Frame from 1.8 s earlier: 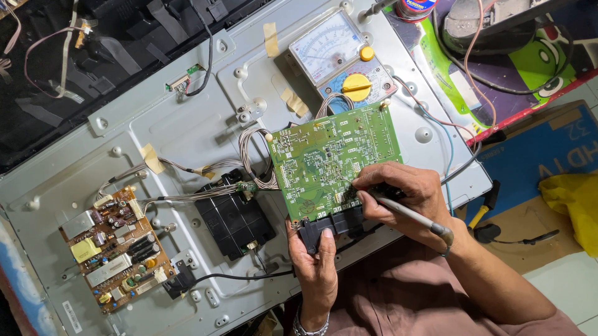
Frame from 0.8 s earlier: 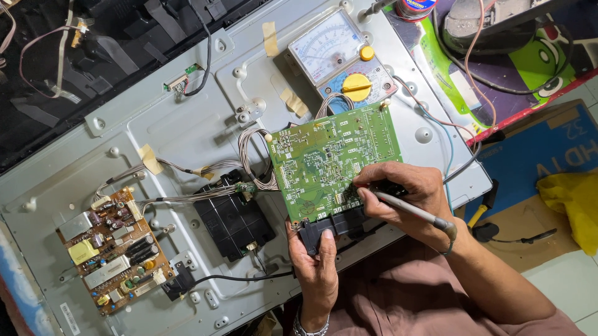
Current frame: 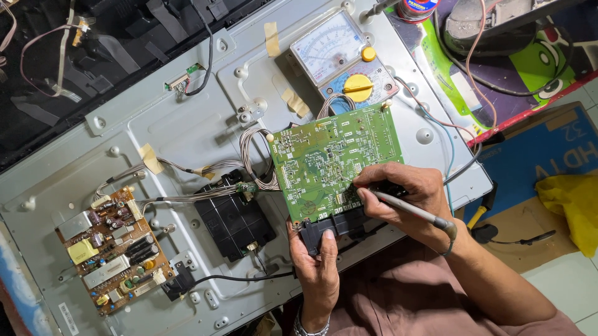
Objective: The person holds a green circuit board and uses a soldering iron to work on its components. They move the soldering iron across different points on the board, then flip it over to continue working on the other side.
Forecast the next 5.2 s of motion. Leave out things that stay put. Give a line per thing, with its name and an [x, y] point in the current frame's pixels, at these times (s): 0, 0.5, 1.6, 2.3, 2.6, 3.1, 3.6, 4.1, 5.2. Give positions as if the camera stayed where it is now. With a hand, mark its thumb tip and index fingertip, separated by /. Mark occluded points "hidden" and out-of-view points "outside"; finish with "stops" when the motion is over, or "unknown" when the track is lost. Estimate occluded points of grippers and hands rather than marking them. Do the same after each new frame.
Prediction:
gray and red pen-shaped soldering tool: [411, 209] [413, 211] [410, 205] [410, 205] [409, 204] [440, 181] [416, 161] [413, 159] [415, 205]
right hand: [361, 190]/[358, 184] [364, 189]/[361, 184] [364, 186]/[360, 179] [363, 185]/[359, 179] [361, 186]/[359, 178] [394, 161]/[390, 153] [368, 163]/[366, 157] [368, 162]/[363, 156] [366, 189]/[366, 182]

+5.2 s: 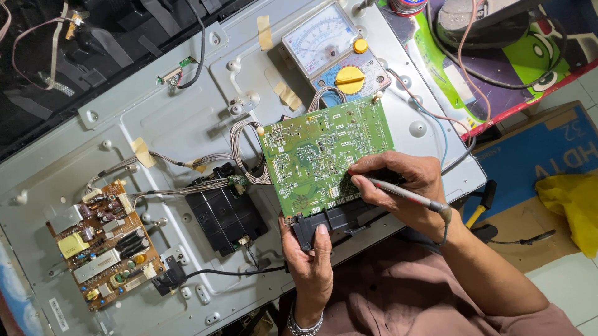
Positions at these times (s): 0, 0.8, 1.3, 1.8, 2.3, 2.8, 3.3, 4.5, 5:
gray and red pen-shaped soldering tool: [405, 194] [404, 191] [404, 191] [402, 210] [359, 244] [365, 241] [365, 237] [363, 230] [365, 226]
right hand: [356, 179]/[355, 171] [355, 177]/[354, 169] [354, 178]/[354, 169] [367, 189]/[354, 168] [328, 246]/[319, 199] [338, 247]/[319, 196] [339, 253]/[322, 194] [335, 236]/[319, 199] [338, 225]/[322, 195]

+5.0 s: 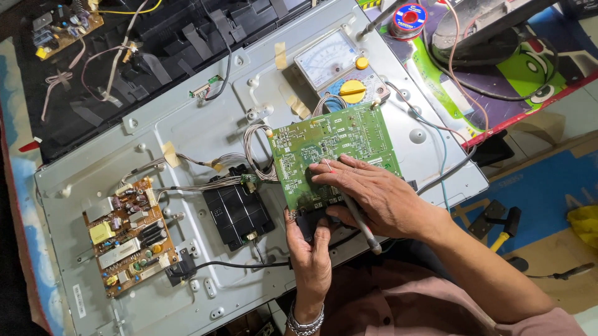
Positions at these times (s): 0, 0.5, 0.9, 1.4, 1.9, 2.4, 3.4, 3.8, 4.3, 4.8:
gray and red pen-shaped soldering tool: [355, 211] [400, 159] [391, 150] [398, 141] [396, 138] stops
right hand: [331, 210]/[316, 181] [367, 143]/[363, 134] [354, 143]/[348, 137] [356, 149]/[351, 139] [354, 145]/[348, 141] stops

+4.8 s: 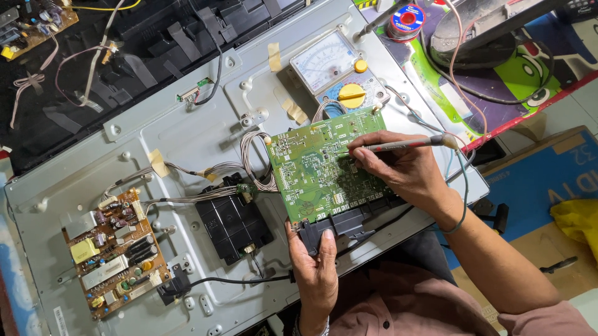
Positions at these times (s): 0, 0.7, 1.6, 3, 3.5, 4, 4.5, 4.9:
large green circuit board: [334, 171] [334, 170] [334, 170] [350, 183] [349, 41] [321, 100] [345, 99] [358, 140]
gray and red pen-shaped soldering tool: [402, 145] [400, 145] [389, 164] [482, 152] [490, 111] [430, 106] [436, 122] [467, 151]
small green circuit board with gray cable: [247, 189] [247, 189] [247, 189] hidden [299, 200] [201, 187] [258, 159] [266, 203]
left hand: [328, 237]/[289, 222] [330, 240]/[290, 225] [328, 237]/[290, 220] [168, 220]/[206, 203] [315, 215]/[309, 205] [217, 172]/[238, 174] [279, 149]/[250, 130] [292, 181]/[293, 189]
right hand: [360, 152]/[351, 150] [358, 151]/[351, 148] [344, 176]/[341, 178] [462, 186]/[437, 152] [453, 68]/[450, 60] [392, 80]/[383, 80] [405, 93]/[397, 93] [433, 120]/[424, 119]

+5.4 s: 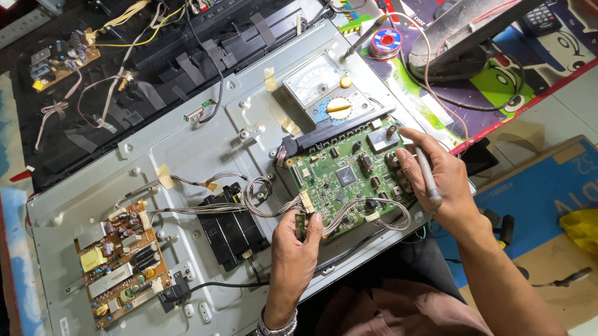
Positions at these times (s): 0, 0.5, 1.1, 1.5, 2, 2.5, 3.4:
large green circuit board: [349, 173] [351, 165] [340, 166] [342, 164] [344, 160] [343, 163] [340, 165]
gray and red pen-shaped soldering tool: [426, 173] [425, 172] [411, 171] [417, 168] [431, 162] [431, 165] [423, 171]
small green circuit board with gray cable: [301, 226] [297, 222] [303, 225] [302, 223] [302, 222] [303, 220] [288, 214]
left hand: [318, 215]/[310, 235] [317, 207]/[314, 222] [318, 216]/[292, 198] [317, 215]/[294, 196] [318, 213]/[295, 199] [317, 212]/[296, 196] [288, 215]/[295, 197]
right hand: [398, 156]/[399, 132] [400, 151]/[401, 129] [390, 149]/[392, 130] [391, 149]/[392, 129] [413, 137]/[411, 119] [409, 139]/[404, 125] [399, 146]/[398, 135]

